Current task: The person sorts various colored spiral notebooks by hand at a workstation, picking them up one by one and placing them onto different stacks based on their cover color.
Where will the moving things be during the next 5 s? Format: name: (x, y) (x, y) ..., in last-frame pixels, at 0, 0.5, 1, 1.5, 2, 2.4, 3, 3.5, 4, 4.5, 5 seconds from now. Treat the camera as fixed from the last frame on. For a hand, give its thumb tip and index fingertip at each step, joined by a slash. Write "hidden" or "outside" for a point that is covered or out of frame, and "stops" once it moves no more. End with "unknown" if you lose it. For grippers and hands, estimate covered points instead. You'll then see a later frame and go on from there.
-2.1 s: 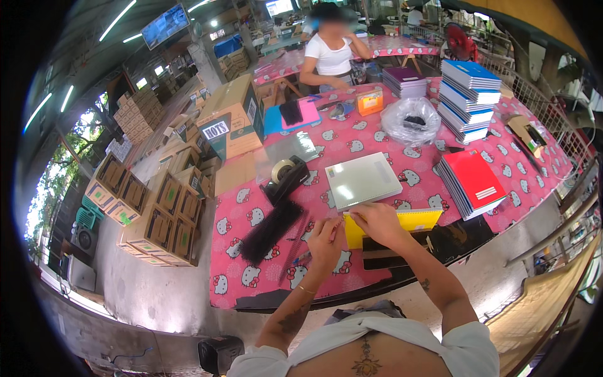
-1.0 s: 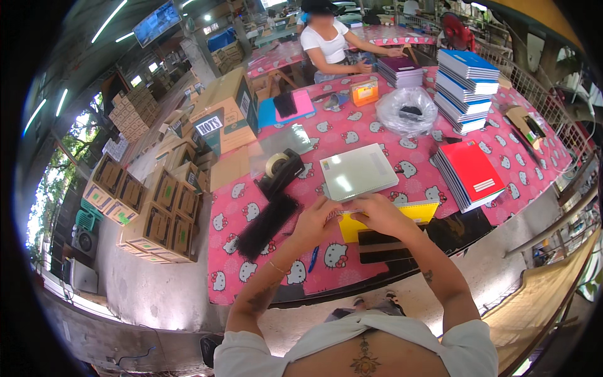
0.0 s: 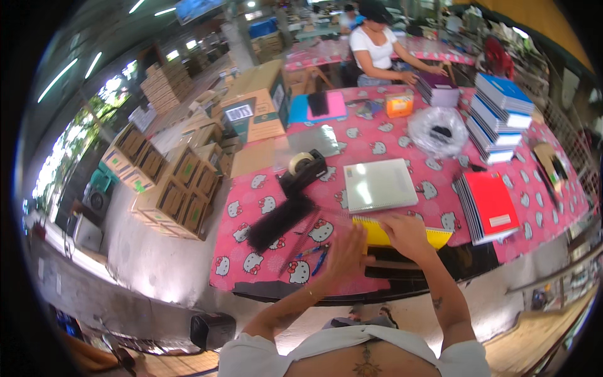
yellow notebook: (388, 235) (395, 234) (400, 235) (413, 242) (401, 237) (407, 237) (412, 233) (408, 238) (407, 236) (407, 239) (381, 231)
clear spiral coil: (349, 218) (358, 217) (355, 213) (367, 216) (378, 220) (367, 219) (407, 221) (402, 225) (403, 221) (371, 214) (393, 221)
left hand: (371, 245)/(360, 217) (383, 248)/(376, 221) (395, 238)/(390, 209) (402, 242)/(399, 218) (406, 255)/(398, 230) (409, 244)/(399, 212) (409, 236)/(404, 218) (400, 241)/(397, 224) (409, 237)/(408, 217) (411, 244)/(410, 212) (427, 244)/(425, 212)
right hand: (386, 227)/(382, 221) (408, 232)/(406, 223) (407, 233)/(405, 221) (431, 238)/(436, 216) (425, 242)/(421, 233) (424, 240)/(419, 229) (421, 239)/(416, 229) (423, 242)/(417, 230) (425, 240)/(422, 229) (421, 242)/(418, 233) (419, 244)/(416, 235)

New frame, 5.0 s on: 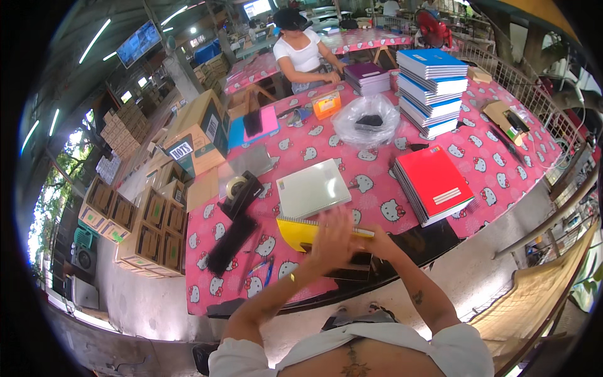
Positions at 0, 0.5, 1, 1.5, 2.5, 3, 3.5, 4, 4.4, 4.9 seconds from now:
yellow notebook: (309, 236) (326, 234) (334, 245) (333, 240) (339, 240) (336, 234) (409, 98) (428, 177) (444, 146) (434, 182)
blue-handled pliers: (263, 270) (263, 270) (263, 266) (262, 262) (274, 250) (271, 260) (268, 270) (265, 278) stops
black slotted wooden notebook holder: (351, 267) (351, 267) (346, 269) (322, 251) stops
clear spiral coil: (317, 224) (326, 225) (332, 239) (337, 231) (343, 230) (336, 225) (351, 84) hidden hidden hidden
left hand: (360, 239)/(348, 209) (354, 270)/(342, 243) (284, 272)/(274, 256) (262, 262)/(267, 257) (279, 259)/(278, 250) (314, 234)/(314, 224) (353, 107)/(349, 99) (404, 177)/(397, 163) (445, 132)/(451, 130) (438, 187)/(435, 170)
right hand: (353, 240)/(349, 232) (354, 247)/(353, 234) (327, 287)/(317, 275) (295, 240)/(288, 229) (295, 238)/(297, 232) (411, 189)/(420, 173) (460, 205)/(465, 191) (457, 209)/(461, 195) (460, 205)/(463, 195) (464, 202)/(465, 194)

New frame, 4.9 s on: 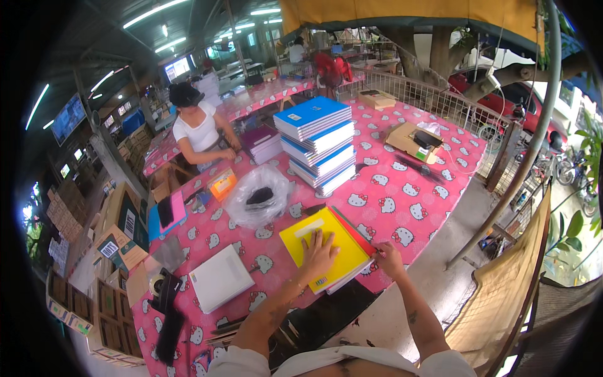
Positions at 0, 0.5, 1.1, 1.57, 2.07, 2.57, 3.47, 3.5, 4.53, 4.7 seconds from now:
white notebook: (220, 278) (220, 278) (220, 278) (220, 278) (220, 278) (218, 275) (245, 315) (245, 316) (245, 326) (244, 328)
black slotted wooden notebook holder: (229, 331) (229, 331) (229, 331) (229, 331) (229, 331) (237, 341) (235, 356) stops
left hand: (338, 250)/(332, 232) (333, 229)/(323, 212) (309, 216)/(298, 215) (319, 261)/(319, 263) (248, 273)/(244, 266) (222, 296)/(222, 289) (206, 330)/(203, 323) (206, 330)/(203, 322) (199, 342)/(193, 336) (198, 339)/(194, 336)
right hand: (374, 254)/(374, 245) (373, 265)/(380, 262) (366, 258)/(360, 257) (351, 231)/(355, 225) (344, 246)/(351, 225) (254, 337)/(246, 327) (268, 318)/(266, 308) (267, 319)/(266, 308) (264, 331)/(264, 315) (267, 326)/(273, 306)

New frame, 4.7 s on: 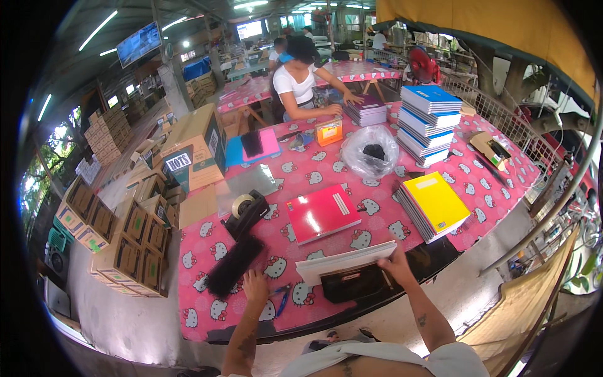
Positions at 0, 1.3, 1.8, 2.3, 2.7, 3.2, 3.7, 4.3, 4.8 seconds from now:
white notebook: (346, 261) (358, 256) (355, 255) (361, 255) (339, 258) (343, 258) (346, 258) (334, 256) (339, 257)
clear spiral coil: hidden (284, 258) (295, 260) (297, 254) (293, 256) (306, 253) (310, 252) (306, 253) (329, 249)
left hand: (262, 276)/(259, 272) (290, 267)/(286, 261) (294, 266)/(293, 255) (298, 262)/(295, 252) (318, 279)/(301, 258) (307, 258)/(303, 253) (320, 274)/(308, 254) (329, 286)/(316, 261) (330, 263)/(315, 238)
right hand: (378, 258)/(385, 240) (306, 260)/(306, 255) (307, 264)/(306, 255) (322, 260)/(318, 254) (322, 259)/(321, 252) (322, 259)/(320, 252) (323, 258)/(321, 251) (345, 255)/(343, 245) (345, 255)/(344, 246)

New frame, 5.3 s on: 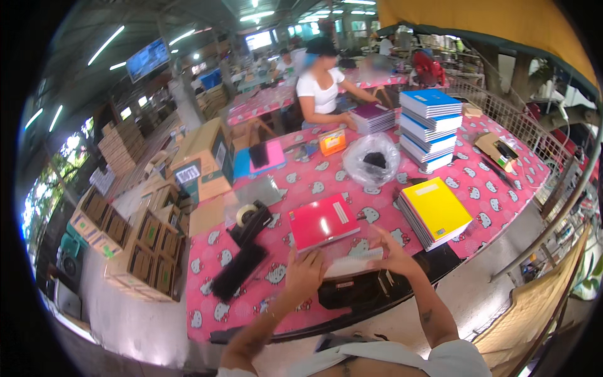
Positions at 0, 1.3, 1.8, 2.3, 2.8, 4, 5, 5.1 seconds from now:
white notebook: (347, 265) (313, 266) (323, 264) (352, 271) (342, 272) (342, 272) (429, 212) (427, 211)
blue-handled pliers: (276, 302) (276, 302) (276, 302) (276, 302) (280, 300) (270, 288) (262, 300) (262, 300)
black slotted wooden notebook holder: (349, 290) (349, 290) (349, 290) (349, 290) (327, 296) (327, 288) stops
clear spiral coil: (332, 261) (314, 256) (327, 254) (352, 270) (343, 265) (343, 265) hidden hidden
left hand: (330, 271)/(321, 253) (363, 274)/(352, 246) (378, 274)/(369, 245) (333, 293)/(317, 273) (281, 306)/(270, 294) (273, 294)/(274, 284) (416, 213)/(406, 202) (414, 212)/(405, 202)
right hand: (365, 263)/(360, 238) (361, 266)/(354, 258) (364, 269)/(358, 261) (363, 290)/(364, 274) (321, 299)/(313, 285) (316, 260)/(314, 245) (460, 221)/(459, 215) (460, 221)/(459, 215)

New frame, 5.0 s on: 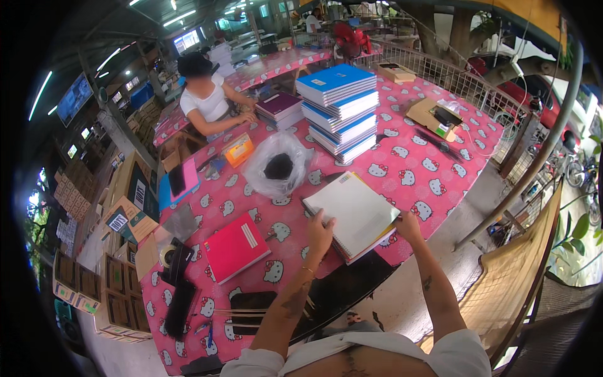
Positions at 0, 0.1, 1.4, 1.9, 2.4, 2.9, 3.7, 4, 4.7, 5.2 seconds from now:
hot pink notebook: (236, 247) (236, 247) (233, 244) (225, 244) (251, 300) (241, 308) (239, 310) (236, 311) (238, 312) (226, 314)
black slotted wooden notebook holder: (253, 312) (253, 312) (261, 315) (266, 319) stops
left hand: (334, 219)/(321, 207) (331, 219)/(319, 208) (242, 262)/(242, 259) (209, 247)/(207, 243) (222, 307)/(220, 302) (216, 329)/(208, 318) (199, 322)/(195, 314) (201, 320)/(197, 313) (202, 316)/(198, 309) (207, 314)/(200, 303)
right hand: (393, 217)/(392, 209) (393, 217)/(391, 208) (276, 310)/(265, 307) (278, 281)/(277, 264) (276, 302)/(275, 292) (268, 306)/(271, 284) (209, 314)/(206, 308) (205, 313)/(205, 309) (210, 315)/(206, 310) (223, 310)/(222, 304)

